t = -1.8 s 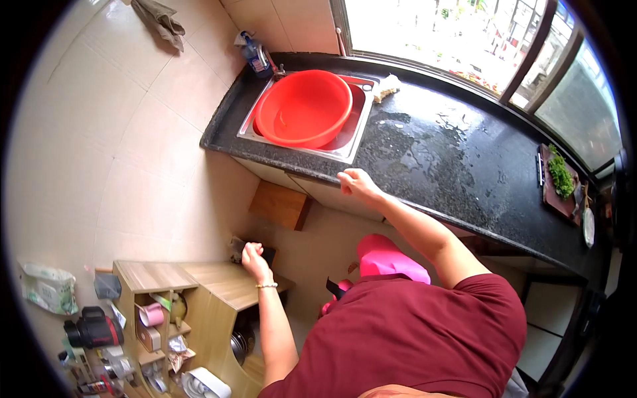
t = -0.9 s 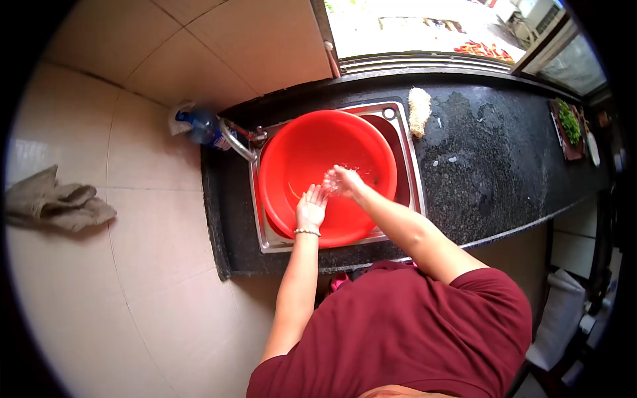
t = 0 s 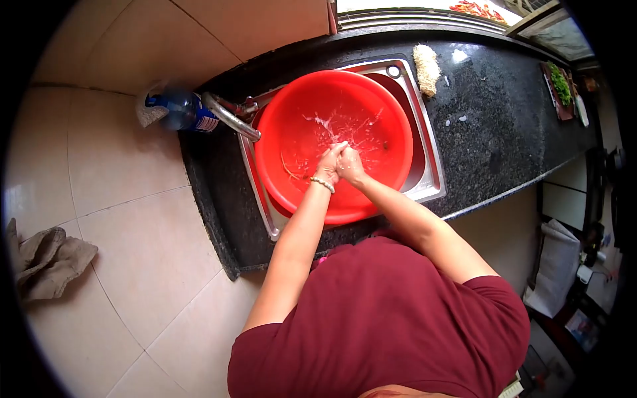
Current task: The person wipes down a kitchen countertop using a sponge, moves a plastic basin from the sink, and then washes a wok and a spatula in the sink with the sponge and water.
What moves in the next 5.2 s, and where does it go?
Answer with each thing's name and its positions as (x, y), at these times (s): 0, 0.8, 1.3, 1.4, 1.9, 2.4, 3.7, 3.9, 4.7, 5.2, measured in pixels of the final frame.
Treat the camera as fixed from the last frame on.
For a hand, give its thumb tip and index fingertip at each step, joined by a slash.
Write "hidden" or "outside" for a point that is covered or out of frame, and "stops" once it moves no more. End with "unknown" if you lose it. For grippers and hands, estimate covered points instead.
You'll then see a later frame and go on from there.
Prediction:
red plastic basin: (333, 145) (333, 145) (333, 145) (333, 145) (333, 145) (333, 145) (357, 142) (360, 141) stops
beige loofah sponge: (426, 70) (426, 70) (426, 70) (426, 70) (426, 68) (536, 160) (445, 105) (518, 105) (432, 88) (429, 107)
left hand: (338, 140)/(344, 147) (324, 148)/(335, 144) (326, 158)/(330, 163) (331, 160)/(331, 169) (320, 179)/(319, 181) (369, 178)/(369, 177) (413, 161)/(405, 145) stops
right hand: (333, 151)/(336, 158) (325, 158)/(321, 152) (339, 152)/(336, 142) (346, 145)/(342, 129) (425, 75)/(425, 62) (529, 169)/(540, 162) (460, 118)/(455, 103) (519, 122)/(525, 111) (448, 101)/(442, 87) (444, 111)/(437, 102)

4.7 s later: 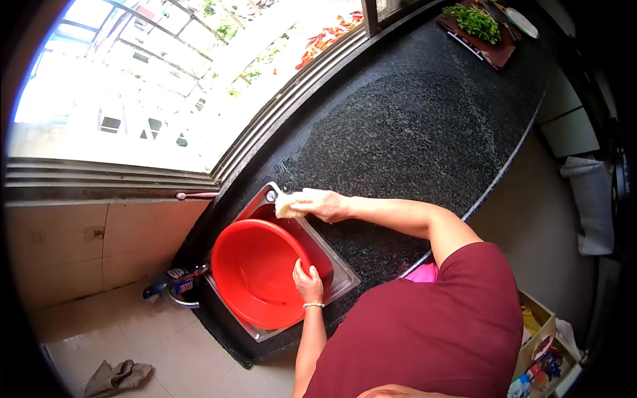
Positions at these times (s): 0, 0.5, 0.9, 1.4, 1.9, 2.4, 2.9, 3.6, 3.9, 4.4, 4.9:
beige loofah sponge: (290, 205) (294, 226) (308, 224) (455, 176) (317, 262) (273, 260) (279, 268) (258, 289) (248, 288) (244, 292) (255, 298)
left hand: (311, 267)/(299, 260) (311, 268)/(298, 261) (311, 267)/(298, 260) (318, 281)/(301, 266) (303, 298)/(302, 288) (277, 297)/(272, 290) (289, 290)/(289, 289) (258, 273)/(267, 265) (248, 279)/(252, 274) (239, 286)/(247, 281) (251, 291)/(257, 285)
right hand: (312, 205)/(294, 200) (308, 220)/(296, 219) (327, 231)/(313, 226) (453, 195)/(453, 180) (326, 277)/(320, 264) (281, 265)/(275, 255) (286, 269)/(278, 262) (250, 300)/(250, 293) (247, 297)/(248, 288) (236, 293)/(238, 291) (263, 307)/(248, 292)

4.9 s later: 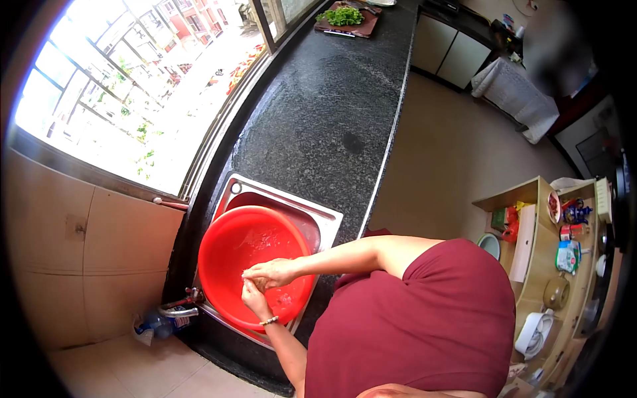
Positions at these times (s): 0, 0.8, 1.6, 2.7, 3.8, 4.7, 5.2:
red plastic basin: (255, 267) (259, 256) (261, 248) (259, 248) (248, 266) (250, 276) (249, 279)
beige loofah sponge: (255, 282) (351, 115) (323, 105) (272, 120) (232, 170) (312, 174) (272, 238)
left hand: (248, 278)/(252, 274) (296, 220)/(282, 227) (295, 221)/(281, 229) (297, 224)/(288, 233) (299, 241)/(288, 243) (309, 264)/(293, 256) (295, 293)/(295, 296)
right hand: (265, 284)/(245, 272) (360, 117)/(351, 105) (332, 107)/(320, 98) (281, 113)/(267, 111) (241, 174)/(228, 169) (321, 181)/(307, 176) (285, 237)/(267, 234)

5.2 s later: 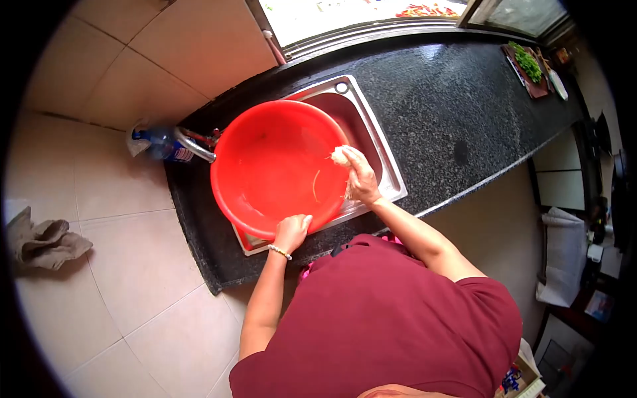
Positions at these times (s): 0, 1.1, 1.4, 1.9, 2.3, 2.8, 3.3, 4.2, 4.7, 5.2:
beige loofah sponge: (342, 157) (279, 151) (300, 154) (319, 146) (325, 151) (258, 205) (239, 183) (277, 124) (314, 157) (293, 163)
left hand: (312, 218)/(307, 219) (213, 241)/(217, 237) (244, 315)/(250, 313) (282, 336)/(282, 333) (236, 265)/(232, 261) (253, 220)/(237, 210) (251, 217)/(237, 209) (279, 202)/(275, 195) (304, 203)/(302, 205) (283, 156)/(300, 148)
right hand: (354, 167)/(343, 150) (276, 144)/(277, 147) (295, 150)/(298, 149) (326, 149)/(318, 146) (325, 160)/(322, 153) (255, 203)/(256, 204) (245, 170)/(243, 161) (289, 128)/(285, 124) (316, 160)/(311, 152) (284, 163)/(290, 157)

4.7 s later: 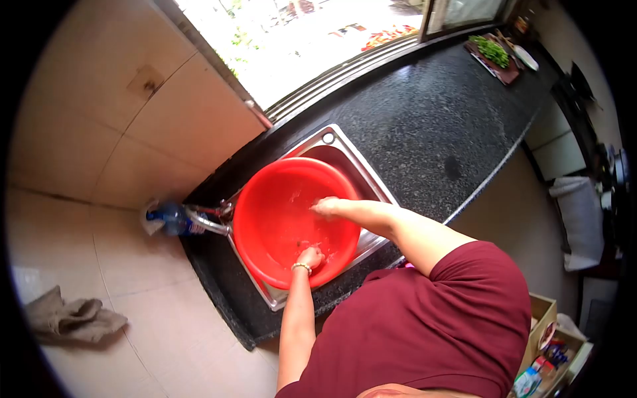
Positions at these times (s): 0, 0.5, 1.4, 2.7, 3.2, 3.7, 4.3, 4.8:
red plastic basin: (297, 222) (297, 222) (297, 222) (306, 206) (289, 205) (352, 162) (454, 79) (450, 79)
beige loofah sponge: (317, 208) (300, 221) (275, 263) (313, 253) (300, 263) (298, 257) (319, 251) (299, 235)
left hand: (318, 253)/(316, 255) (288, 216)/(302, 205) (284, 249)/(280, 257) (300, 242)/(305, 245) (293, 252)/(295, 251) (290, 259)/(286, 248) (304, 251)/(294, 243) (304, 235)/(298, 229)
right hand: (320, 211)/(314, 204) (291, 223)/(296, 217) (341, 208)/(337, 188) (315, 220)/(321, 208) (346, 245)/(349, 241) (408, 188)/(416, 182) (497, 109)/(495, 108) (492, 150)/(484, 148)

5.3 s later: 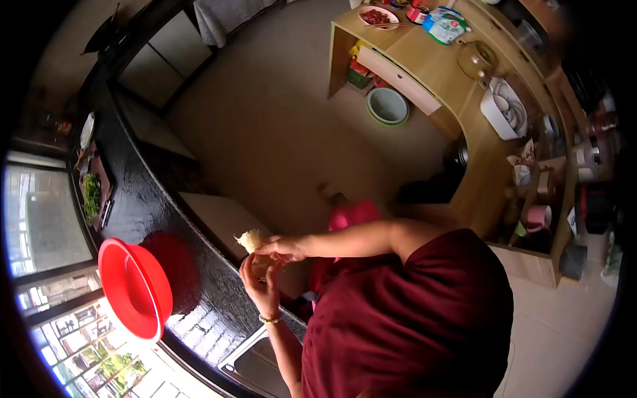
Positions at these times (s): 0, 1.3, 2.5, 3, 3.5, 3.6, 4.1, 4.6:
beige loofah sponge: (253, 242) (193, 305) stops
black two-handled wok: (102, 35) (102, 35) (102, 35) (102, 35) (105, 36) (104, 35) (96, 52) (135, 55)
metal spatula with wooden handle: hidden hidden (106, 18) (89, 34) (88, 42) (88, 43) (82, 61) (164, 28)
left hand: (268, 268)/(249, 258) (159, 217)/(161, 220) (89, 76)/(88, 77) (96, 28)/(91, 29) (81, 49)/(83, 49) (80, 50)/(82, 50) (74, 69)/(78, 68) (151, 12)/(156, 12)
right hand: (258, 251)/(253, 253) (207, 110)/(209, 114) (121, 8)/(126, 6) (93, 17)/(90, 15) (116, 7)/(118, 7) (116, 8)/(117, 8) (99, 23)/(98, 23) (98, 68)/(96, 70)

